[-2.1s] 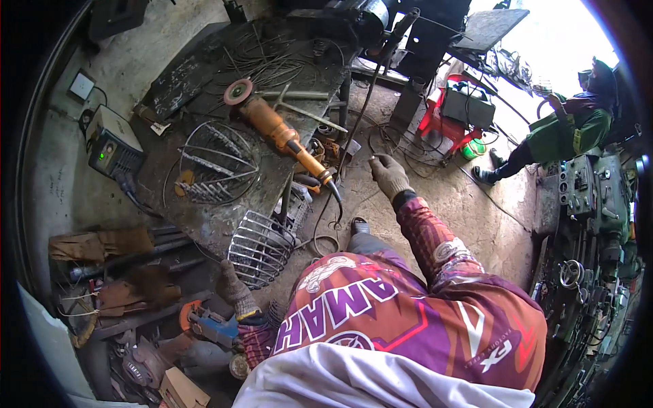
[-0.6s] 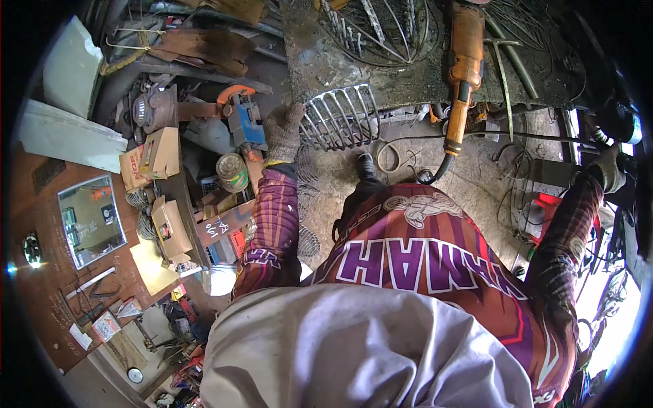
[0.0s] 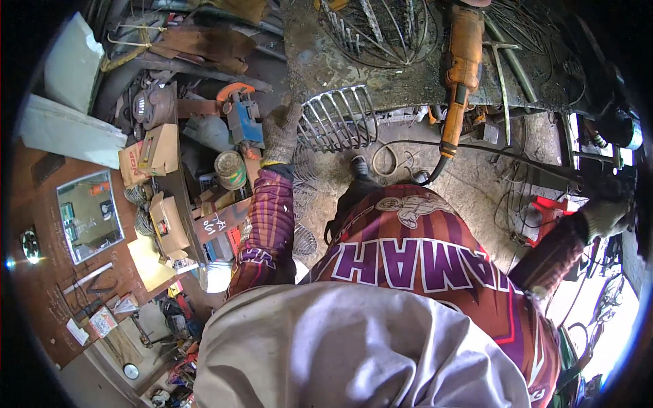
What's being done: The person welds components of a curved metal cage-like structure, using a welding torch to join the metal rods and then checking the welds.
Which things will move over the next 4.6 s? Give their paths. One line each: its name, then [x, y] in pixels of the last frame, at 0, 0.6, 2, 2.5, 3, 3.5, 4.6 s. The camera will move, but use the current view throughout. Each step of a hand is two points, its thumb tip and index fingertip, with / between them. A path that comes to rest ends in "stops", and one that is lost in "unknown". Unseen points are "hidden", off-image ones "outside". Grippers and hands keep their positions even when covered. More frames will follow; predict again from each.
curved metal rod cage: [336, 119] [351, 128] [344, 129] [343, 129] hidden hidden [344, 130]
welding electrode holder with rod: [610, 190] [522, 270] [393, 221] [389, 215] [397, 209] [400, 205] [396, 211]
left hand: [297, 108]/[296, 113] [318, 111]/[308, 111] [312, 112]/[304, 111] [308, 110]/[303, 110] [311, 113]/[301, 108] [310, 113]/[302, 109] [303, 109]/[298, 108]
right hand: [614, 184]/[621, 190] [504, 255]/[533, 254] [387, 229]/[402, 217] [385, 227]/[399, 214] [387, 228]/[407, 208] stops

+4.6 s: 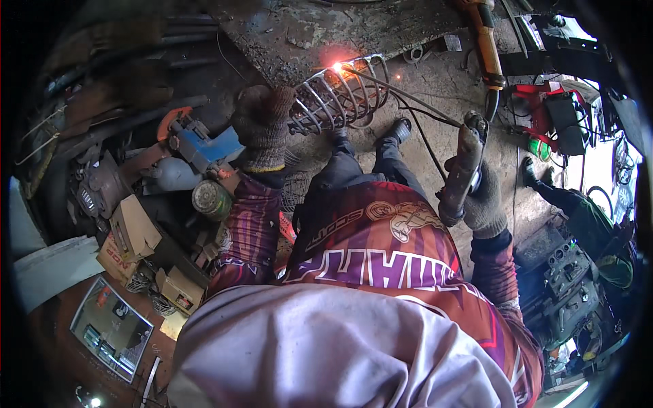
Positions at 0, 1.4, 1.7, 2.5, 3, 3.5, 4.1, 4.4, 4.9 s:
curved metal rod cage: [338, 95] [330, 79] [332, 80] [330, 84] [299, 98] [303, 99] [322, 91] [318, 94] [318, 86]
welding electrode holder with rod: [462, 168] [492, 156] [507, 160] [623, 181] hidden hidden hidden hidden hidden
left hand: [276, 92]/[266, 95] [273, 75]/[265, 72] [268, 70]/[261, 66] [287, 75]/[274, 82] [248, 89]/[246, 88] [267, 92]/[254, 91] [268, 79]/[263, 86] [258, 81]/[260, 90] [263, 75]/[258, 83]
right hand: [448, 187]/[452, 153] [460, 166]/[469, 143] [475, 166]/[488, 142] [613, 171]/[614, 166] unknown

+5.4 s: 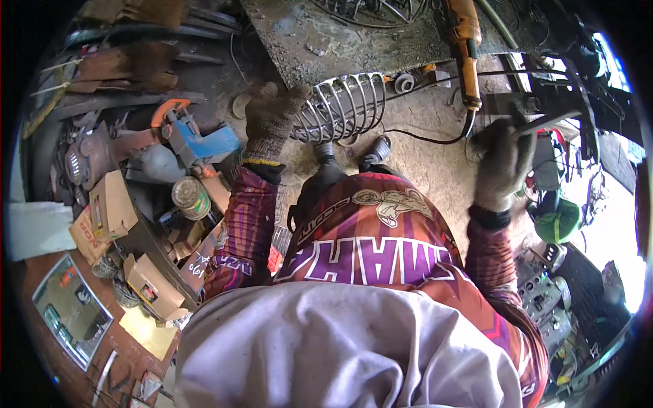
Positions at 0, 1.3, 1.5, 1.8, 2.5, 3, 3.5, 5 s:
metal chipping hammer: [536, 124] [393, 114] [386, 110] [387, 110] [402, 102] [397, 92] [411, 95] [388, 90]
left hand: [305, 86]/[297, 90] [302, 97]/[300, 97] [302, 100]/[299, 98] [301, 102]/[298, 96] [303, 99]/[298, 104] [304, 95]/[301, 98] [310, 99]/[300, 105] [315, 100]/[304, 103]
right hand: [513, 127]/[505, 106] [391, 144]/[396, 122] [387, 144]/[392, 123] [389, 142]/[393, 122] [393, 144]/[396, 126] [394, 142]/[396, 125] [412, 141]/[412, 128] [408, 125]/[397, 123]

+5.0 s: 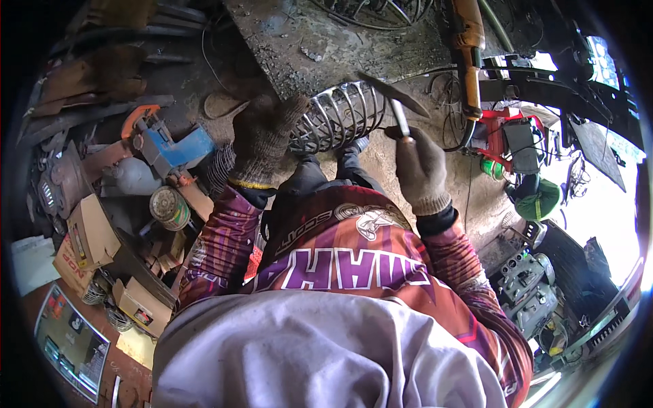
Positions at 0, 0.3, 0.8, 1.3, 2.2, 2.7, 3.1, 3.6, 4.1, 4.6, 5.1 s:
metal chipping hammer: [396, 104] [447, 103] [401, 120] [403, 125] [398, 117] [404, 117] [380, 114] [384, 114] [389, 116] stops
left hand: [307, 108]/[292, 110] [274, 101]/[281, 102] [285, 101]/[289, 104] [271, 103]/[281, 102] [305, 103]/[294, 106] [304, 104]/[288, 114] [306, 102]/[292, 111] [296, 103]/[289, 108] [282, 94]/[287, 104] [295, 99]/[292, 104] [294, 102]/[286, 110]
right hand: [410, 137]/[396, 131] [430, 144]/[435, 116] [404, 154]/[405, 125] [407, 152]/[409, 123] [408, 150]/[410, 125] [411, 146]/[415, 118] [402, 148]/[402, 122] [407, 149]/[411, 122] stops

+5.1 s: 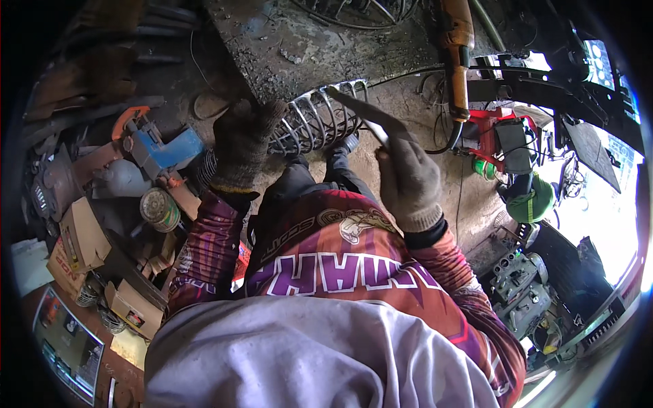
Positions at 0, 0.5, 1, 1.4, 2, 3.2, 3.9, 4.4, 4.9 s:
curved metal rod cage: [318, 117] [318, 116] [317, 116] [321, 115] [316, 117] [314, 113] [286, 119] [253, 121] [288, 120]
welding electrode holder with rod: [559, 75] [559, 75] [559, 75] [559, 75] [559, 75] [559, 75] [559, 75] [582, 98] [584, 100]
metal chipping hammer: [371, 120] [369, 118] [366, 118] [375, 115] [364, 119] [497, 41] [461, 6] stops
left hand: [273, 106]/[266, 115] [274, 105]/[269, 108] [258, 102]/[266, 107] [265, 109]/[267, 111] [250, 102]/[258, 114] [252, 109]/[256, 103] [242, 118]/[231, 118] [206, 111]/[204, 116] [244, 102]/[236, 105]
right hand: [386, 152]/[390, 125] [386, 151]/[390, 125] [386, 152]/[389, 126] [383, 153]/[388, 119] [384, 154]/[389, 125] [498, 44]/[498, 43] [515, 106]/[519, 110] [569, 85]/[564, 96] [573, 78]/[574, 81]

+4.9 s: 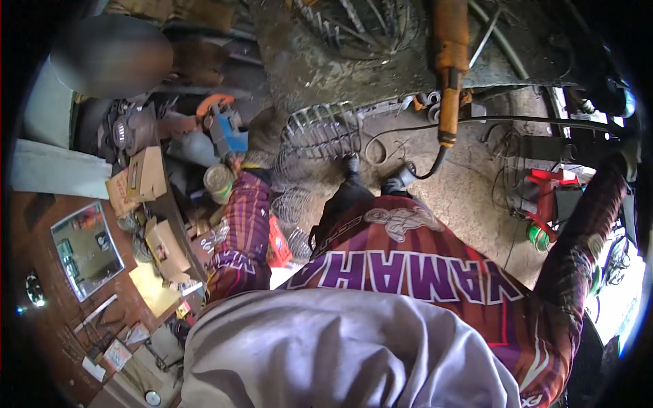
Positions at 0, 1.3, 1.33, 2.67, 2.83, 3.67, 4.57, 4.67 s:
curved metal rod cage: [321, 131] [340, 128] [341, 128] [345, 127] [342, 127] hidden [343, 126] [345, 126]
welding electrode holder with rod: [627, 143] [291, 183] [305, 186] [330, 184] [322, 182] [311, 171] [338, 180] [336, 179]
left hand: [285, 109]/[285, 111] [312, 115]/[304, 112] [311, 116]/[304, 111] [305, 114]/[306, 109] [298, 110]/[305, 108] [297, 116]/[300, 112] [306, 116]/[305, 111] [310, 115]/[308, 109]
right hand: [618, 119]/[622, 125] [370, 219]/[392, 200] [374, 219]/[395, 202] [384, 223]/[399, 201] [375, 223]/[397, 206] [384, 226]/[400, 191] [389, 224]/[405, 200] [385, 221]/[401, 200]

